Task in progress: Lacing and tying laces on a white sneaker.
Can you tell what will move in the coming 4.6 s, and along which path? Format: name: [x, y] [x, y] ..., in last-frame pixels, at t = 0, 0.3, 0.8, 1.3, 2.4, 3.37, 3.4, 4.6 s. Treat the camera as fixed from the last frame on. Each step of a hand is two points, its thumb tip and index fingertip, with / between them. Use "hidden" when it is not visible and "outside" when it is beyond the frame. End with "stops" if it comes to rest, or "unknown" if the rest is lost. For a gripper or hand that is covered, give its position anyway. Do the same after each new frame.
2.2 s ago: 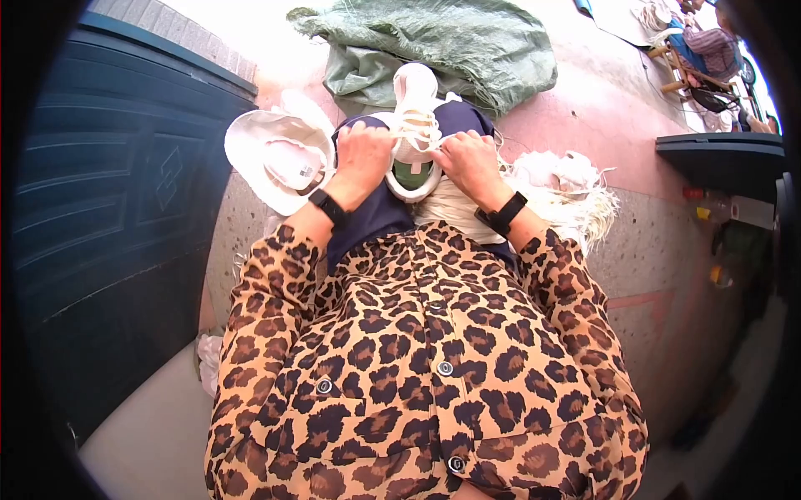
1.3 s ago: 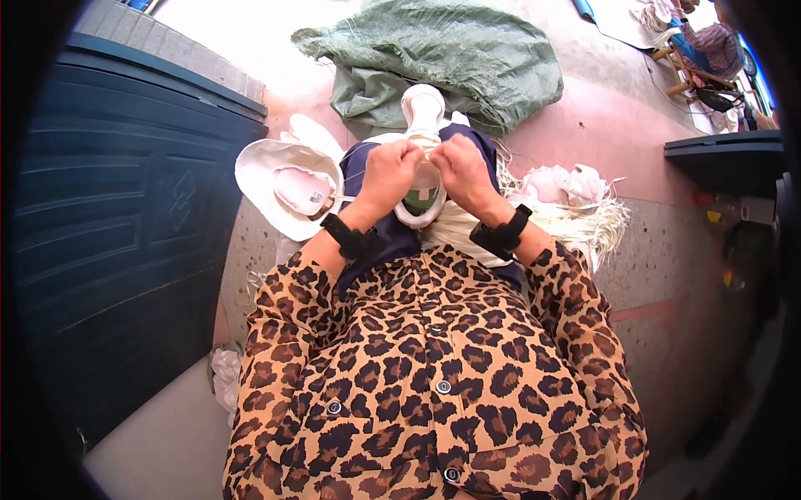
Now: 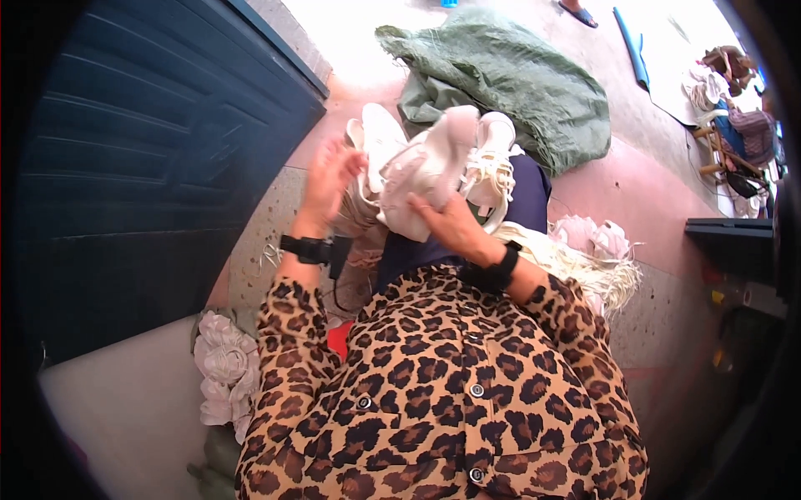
white sneaker upper with green interior: [491, 169] [491, 169] [485, 178] [480, 184] [486, 181] hidden hidden hidden
white and pale pink sneaker upper: [427, 172] [435, 173] [498, 179] [452, 161] [488, 179] [486, 179] [486, 178] [493, 184]
left hand: [354, 151]/[357, 136] [385, 191]/[385, 186] [470, 234]/[479, 204] [433, 205]/[432, 183] [469, 230]/[499, 223] [472, 210]/[486, 196] [474, 211]/[487, 197] [481, 206]/[473, 203]
right hand: [412, 200]/[406, 193] [434, 193]/[428, 180] [532, 169]/[512, 161] [499, 189]/[476, 194] [518, 196]/[530, 176] [501, 209]/[506, 202] [500, 209]/[505, 204] [549, 231]/[549, 226]

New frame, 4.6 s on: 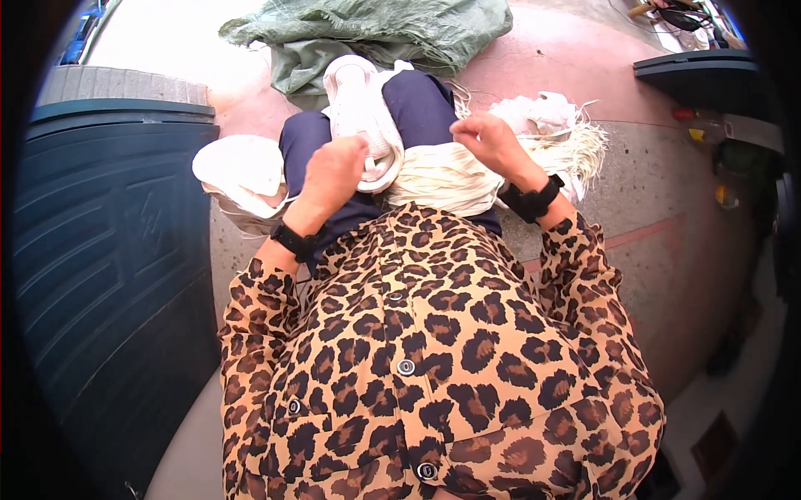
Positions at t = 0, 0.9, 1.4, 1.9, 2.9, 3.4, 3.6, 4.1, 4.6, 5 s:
flat white shoelace: hidden [406, 150] [405, 140] [400, 137] [440, 142] [456, 140] [361, 151] [371, 103] stops
left hand: [366, 148]/[359, 148] [402, 156]/[399, 167] [399, 166]/[384, 161] [383, 162]/[371, 151] [370, 176]/[368, 187] [372, 163]/[378, 164] [343, 135]/[346, 138] [361, 106]/[346, 107] stops
right hand: [458, 136]/[456, 130] [422, 124]/[425, 123] [454, 216]/[438, 175] [439, 191]/[424, 170] [363, 162]/[362, 165] [358, 160]/[355, 162] [371, 136]/[378, 150] [390, 104]/[397, 113] [385, 97]/[386, 101] [382, 102]/[389, 107]

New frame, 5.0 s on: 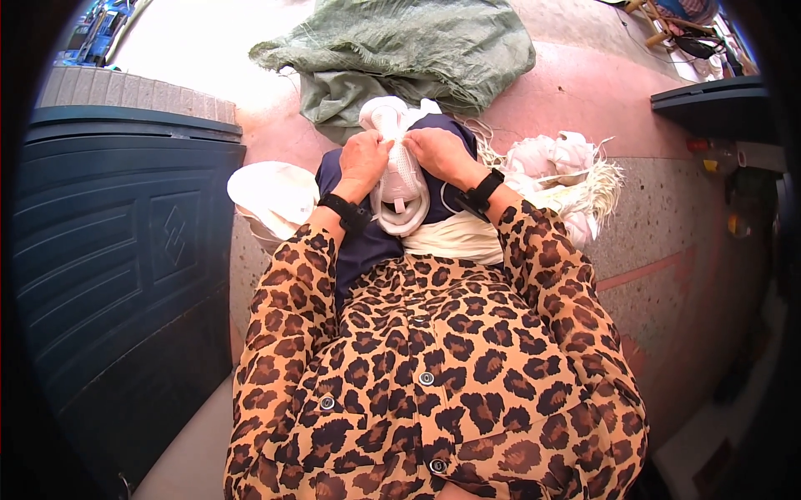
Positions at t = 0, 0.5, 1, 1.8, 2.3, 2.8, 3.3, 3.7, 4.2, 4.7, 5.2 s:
flat white shoelace: [397, 137] [397, 136] [394, 137] [387, 132] [384, 139] [373, 143] [385, 135] [399, 134] [401, 138] [393, 138] [387, 139]
left hand: [390, 142]/[380, 142] [390, 141]/[380, 140] [390, 140]/[379, 139] [377, 136]/[376, 136] [107, 262]/[111, 266] [103, 287]/[110, 287] [285, 165]/[288, 149] [380, 148]/[384, 154] [395, 137]/[398, 139] [383, 139]/[385, 143] [366, 150]/[367, 157]
right hand: [410, 142]/[416, 147] [408, 141]/[410, 139] [403, 137]/[405, 138] [391, 132]/[395, 130] [471, 157]/[472, 151] [680, 128]/[679, 117] [665, 115]/[671, 97] [478, 135]/[476, 132] [418, 140]/[415, 140] [407, 137]/[410, 136] [409, 146]/[416, 142]

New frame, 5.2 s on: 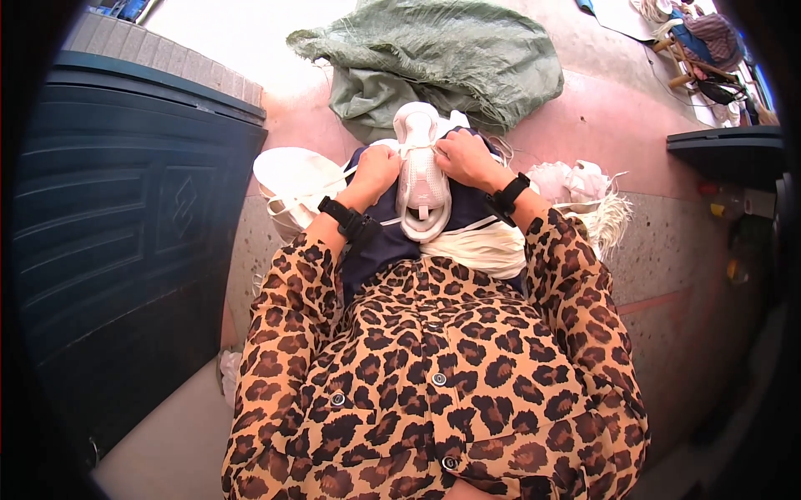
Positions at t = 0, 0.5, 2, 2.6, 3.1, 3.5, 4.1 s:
flat white shoelace: [418, 147] [425, 147] [434, 145] [415, 151] [411, 153] [411, 152] [404, 148]
left hand: [396, 155]/[396, 162] [411, 149]/[404, 149] [434, 162]/[428, 155] [397, 183]/[385, 179] [402, 163]/[399, 157] stops
right hand: [439, 158]/[446, 154] [443, 155]/[445, 152] [443, 156]/[441, 152] [419, 203]/[428, 199] [421, 164]/[423, 164] [426, 162]/[427, 162] [408, 163]/[413, 165]

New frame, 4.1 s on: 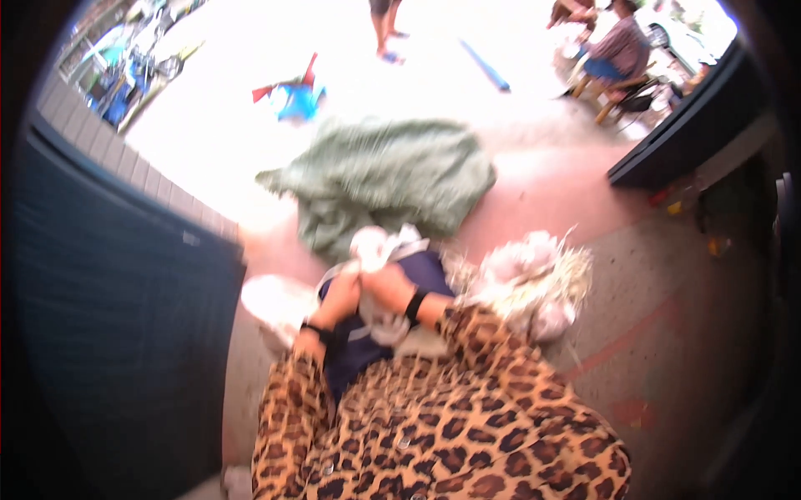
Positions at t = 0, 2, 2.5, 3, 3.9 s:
flat white shoelace: [362, 267] hidden [413, 243] [420, 251] [435, 269]
left hand: [357, 279]/[362, 277] [362, 256]/[362, 256] [375, 266]/[379, 262] [383, 261]/[388, 256] [399, 253]/[403, 242]

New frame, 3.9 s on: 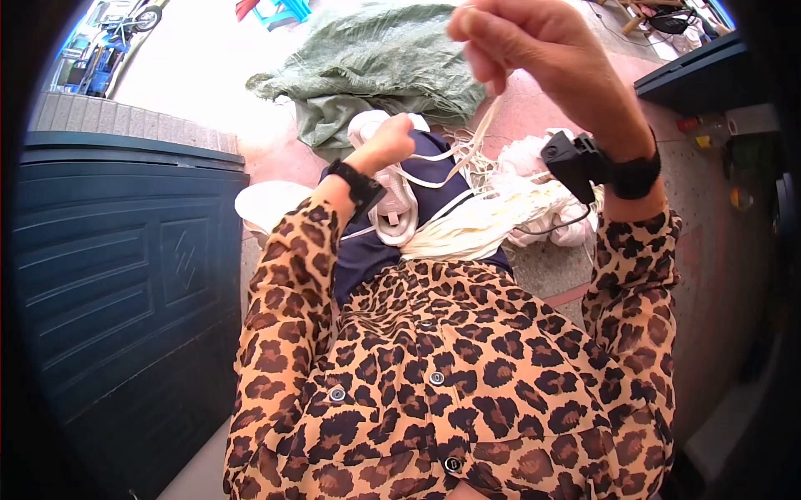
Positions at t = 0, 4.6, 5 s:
flat white shoelace: [451, 156] [424, 157] [381, 160]
left hand: [407, 141]/[412, 129] [372, 160]/[367, 162] [360, 152]/[359, 151]

